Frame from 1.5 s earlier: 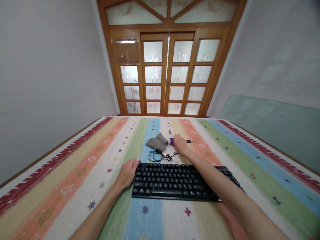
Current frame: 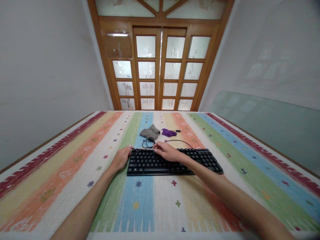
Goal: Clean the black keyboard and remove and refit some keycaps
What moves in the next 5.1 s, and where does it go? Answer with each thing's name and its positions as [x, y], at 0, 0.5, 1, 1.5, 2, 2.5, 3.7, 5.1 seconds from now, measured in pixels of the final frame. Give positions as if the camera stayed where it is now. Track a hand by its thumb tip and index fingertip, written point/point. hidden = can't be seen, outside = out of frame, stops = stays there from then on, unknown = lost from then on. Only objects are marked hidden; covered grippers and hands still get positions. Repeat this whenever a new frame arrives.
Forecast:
white toothbrush: [149, 149] [141, 150] [142, 150] [144, 150] [148, 151] [156, 150] [182, 151] [199, 154]
right hand: [155, 151]/[154, 151] [147, 152]/[145, 151] [149, 151]/[147, 151] [152, 151]/[150, 151] [156, 151]/[154, 152] [164, 150]/[162, 151] [191, 152]/[188, 153] [209, 158]/[207, 160]

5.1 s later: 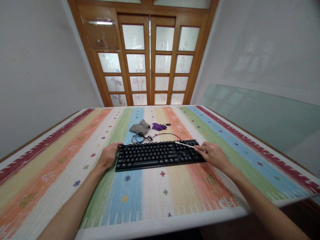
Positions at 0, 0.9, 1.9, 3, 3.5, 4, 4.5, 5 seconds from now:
white toothbrush: [187, 145] [194, 145] [146, 151] [131, 152] [126, 151] [131, 152] [138, 151] [145, 151]
right hand: [196, 148]/[194, 150] [202, 148]/[200, 148] [154, 152]/[154, 153] [137, 154]/[139, 155] [133, 153]/[134, 154] [138, 154]/[139, 156] [145, 153]/[146, 154] [152, 154]/[154, 156]

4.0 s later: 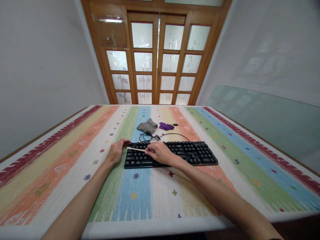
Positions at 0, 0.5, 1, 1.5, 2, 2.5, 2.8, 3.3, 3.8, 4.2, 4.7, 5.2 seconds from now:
white toothbrush: [139, 150] [146, 149] [153, 150] [160, 150] [168, 149] [177, 149] [181, 150] [188, 149] [195, 149] [181, 144] [162, 145] [155, 146]
right hand: [146, 153]/[147, 154] [154, 152]/[154, 153] [161, 153]/[162, 155] [167, 154]/[169, 156] [175, 153]/[176, 156] [185, 152]/[185, 155] [189, 152]/[190, 155] [196, 153]/[196, 156] [204, 152]/[204, 154] [191, 143]/[191, 147] [169, 143]/[170, 146] [163, 144]/[164, 146]

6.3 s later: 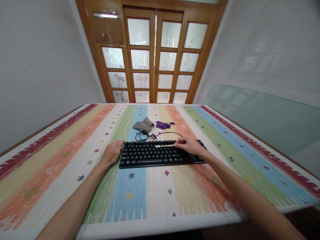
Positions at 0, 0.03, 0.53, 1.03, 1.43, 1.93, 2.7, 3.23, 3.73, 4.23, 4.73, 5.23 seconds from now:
white toothbrush: [167, 145] [168, 146] [183, 145] [196, 144] [207, 145] [218, 146] [159, 148] [130, 149] [130, 150] [137, 150] [147, 149] [160, 149]
left hand: [123, 140]/[125, 145] [123, 140]/[125, 145] [124, 141]/[125, 147] [124, 141]/[125, 148] [124, 141]/[125, 148] [124, 141]/[125, 148] [122, 139]/[124, 149] [117, 135]/[125, 148] [118, 136]/[122, 151] [118, 136]/[119, 154] stops
right hand: [174, 145]/[175, 147] [175, 145]/[176, 147] [190, 144]/[190, 147] [202, 143]/[203, 147] [213, 143]/[215, 147] [226, 143]/[228, 146] [170, 146]/[171, 150] [140, 147]/[140, 149] [140, 147]/[141, 150] [146, 149]/[145, 152] [157, 148]/[156, 151] [170, 148]/[169, 151]

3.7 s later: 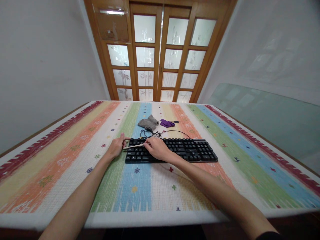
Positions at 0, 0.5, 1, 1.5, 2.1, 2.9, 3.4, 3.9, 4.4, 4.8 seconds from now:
white toothbrush: [135, 146] [142, 146] [152, 146] [165, 147] [183, 147] [204, 148] [211, 148] [219, 147] [204, 140] [154, 143]
right hand: [145, 144]/[145, 146] [151, 145]/[150, 149] [161, 146]/[160, 148] [174, 146]/[173, 149] [193, 147]/[192, 151] [213, 146]/[213, 151] unknown

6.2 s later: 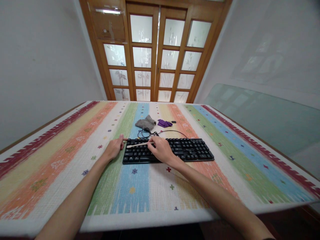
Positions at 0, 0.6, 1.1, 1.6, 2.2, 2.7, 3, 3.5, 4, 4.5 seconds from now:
white toothbrush: [139, 145] [138, 144] [139, 142] [133, 151] [146, 151] [165, 150] [175, 150] [189, 149] [192, 148] [169, 150]
right hand: [149, 143]/[149, 145] [148, 143]/[148, 145] [149, 143]/[149, 144] [143, 150]/[142, 151] [157, 149]/[155, 152] [174, 150]/[173, 153] [184, 149]/[185, 155] [199, 149]/[199, 153] [202, 147]/[203, 152] [179, 149]/[179, 153]

